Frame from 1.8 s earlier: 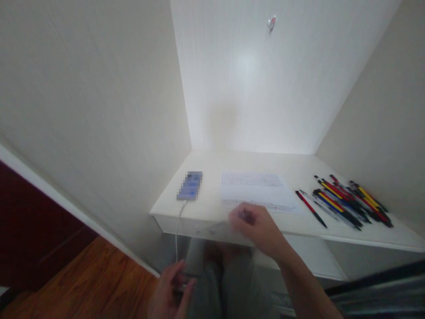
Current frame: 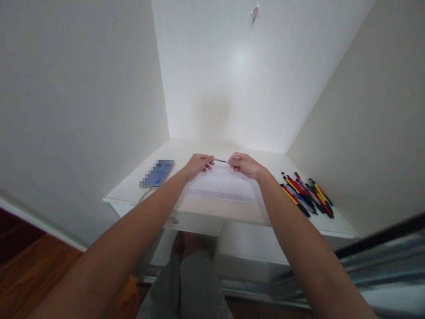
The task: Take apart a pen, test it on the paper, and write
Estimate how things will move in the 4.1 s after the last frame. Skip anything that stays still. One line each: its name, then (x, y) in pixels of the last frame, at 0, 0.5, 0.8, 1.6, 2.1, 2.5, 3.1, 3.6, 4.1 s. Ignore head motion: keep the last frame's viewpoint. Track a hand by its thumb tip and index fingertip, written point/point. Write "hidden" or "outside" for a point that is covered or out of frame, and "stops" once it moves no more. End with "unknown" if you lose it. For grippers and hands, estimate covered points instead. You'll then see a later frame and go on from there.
clear pen barrel: (222, 161) (219, 159) (217, 160) (219, 158) (216, 159) (227, 161) (232, 160) (240, 162) (235, 165)
black ink refill: hidden hidden hidden hidden hidden (215, 157) (216, 162) (213, 167) hidden
left hand: (215, 156)/(214, 162) (214, 152)/(211, 160) (212, 151)/(209, 163) (211, 150)/(211, 158) (209, 149)/(207, 162) (202, 148)/(204, 154) (199, 150)/(198, 154) (197, 156)/(197, 159) unknown
right hand: (227, 162)/(230, 162) (221, 163)/(222, 167) (222, 161)/(222, 165) (223, 154)/(221, 164) (220, 160)/(222, 164) (227, 159)/(229, 164) (234, 160)/(237, 158) (243, 160)/(243, 162) (236, 164)/(235, 163)

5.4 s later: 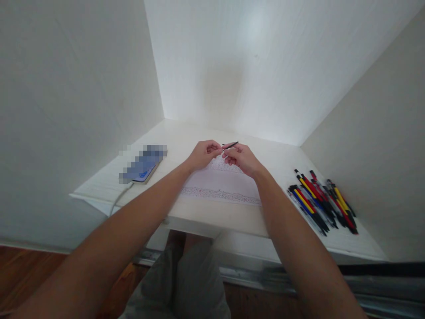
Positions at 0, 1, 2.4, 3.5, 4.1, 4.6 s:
black ink refill: (230, 145) (217, 169) (255, 167) (267, 175) stops
left hand: (222, 151)/(220, 153) (214, 143)/(211, 148) (216, 149)/(210, 152) stops
right hand: (224, 151)/(223, 153) (205, 173)/(207, 178) (238, 170)/(241, 171) (258, 178)/(259, 179) stops

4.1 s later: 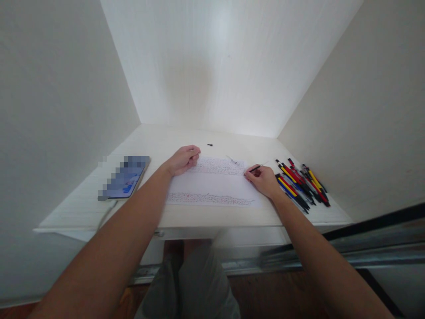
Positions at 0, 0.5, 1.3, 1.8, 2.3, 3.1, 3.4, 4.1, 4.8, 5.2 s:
black ink refill: (253, 169) (254, 169) (254, 169) (255, 169) (254, 169) (255, 169) (259, 166) (219, 143) stops
left hand: (202, 151)/(197, 154) (202, 152)/(196, 154) (201, 151)/(196, 154) (202, 151)/(196, 154) (202, 152)/(196, 154) (201, 151)/(196, 154) (203, 152)/(199, 154) (205, 151)/(205, 153) (207, 154)/(207, 156) (187, 136)/(188, 141)
right hand: (246, 173)/(246, 174) (247, 173)/(247, 175) (248, 173)/(247, 175) (248, 173)/(248, 175) (248, 173)/(248, 174) (248, 173)/(248, 175) (249, 170)/(250, 171) (209, 144)/(209, 147) (208, 148)/(207, 151) (209, 146)/(209, 147)

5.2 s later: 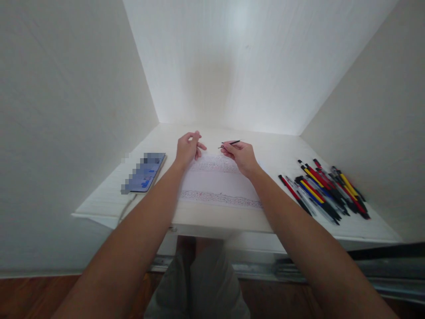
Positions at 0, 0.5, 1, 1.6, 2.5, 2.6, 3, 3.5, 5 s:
black ink refill: (232, 143) (234, 144) (234, 144) (231, 147) (225, 150) (226, 149) (227, 151) (225, 152) (225, 136)
left hand: (201, 135)/(203, 139) (202, 154)/(205, 156) (216, 153)/(218, 153) (220, 156)/(222, 154) (221, 157)/(224, 153) (222, 157)/(225, 154) (225, 159)/(227, 157) (224, 156)/(226, 154) (221, 146)/(223, 145)
right hand: (223, 144)/(223, 145) (225, 147)/(228, 144) (225, 147)/(229, 144) (222, 151)/(221, 152) (230, 141)/(228, 131) (230, 140)/(230, 130) (231, 139)/(230, 132) (227, 143)/(226, 136) (238, 148)/(232, 149)

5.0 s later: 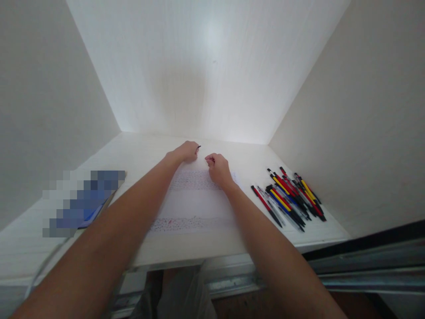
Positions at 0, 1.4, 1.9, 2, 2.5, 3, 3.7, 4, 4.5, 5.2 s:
clear pen barrel: hidden hidden hidden hidden hidden hidden hidden (223, 171) (222, 160) (223, 158)
black ink refill: (198, 147) (202, 136) (201, 138) (201, 137) (202, 137) (204, 140) (206, 139) (200, 138) (200, 139) (206, 141)
left hand: (194, 157)/(195, 156) (217, 152)/(203, 144) (217, 151)/(203, 145) (216, 153)/(204, 146) (217, 152)/(205, 146) (216, 155)/(208, 152) (216, 156)/(204, 146) (211, 153)/(200, 145) (213, 154)/(200, 147) (218, 152)/(206, 147)
right hand: (210, 160)/(205, 160) (213, 154)/(215, 153) (214, 155)/(216, 154) (213, 155)/(216, 154) (214, 154)/(217, 153) (214, 155)/(219, 153) (214, 153)/(220, 152) (220, 163)/(222, 161) (221, 159)/(218, 158) (219, 158)/(218, 156)

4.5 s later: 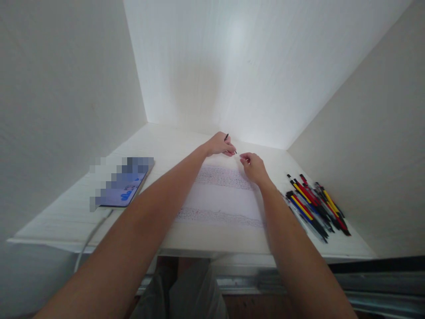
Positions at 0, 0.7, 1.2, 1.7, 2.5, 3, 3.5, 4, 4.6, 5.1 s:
clear pen barrel: (243, 160) (244, 158) (249, 153) (243, 157) (242, 152) (241, 152) (238, 150) (237, 150) (235, 155) (235, 154)
black ink refill: (226, 137) (232, 140) hidden hidden (237, 147) (234, 146) hidden hidden hidden hidden
left hand: (238, 153)/(226, 145) (241, 151)/(231, 145) (241, 137)/(237, 148) (226, 156)/(227, 157) (238, 142)/(233, 137) (236, 138)/(225, 141) (236, 141)/(233, 139) (242, 135)/(238, 135) (244, 138)/(241, 141) (239, 135)/(239, 140)
right hand: (242, 160)/(239, 158) (241, 158)/(240, 156) (245, 154)/(246, 152) (242, 158)/(239, 155) (242, 154)/(239, 151) (242, 154)/(239, 151) (238, 153)/(235, 153) (237, 152)/(234, 154) (233, 152)/(232, 155) (233, 154)/(234, 158)

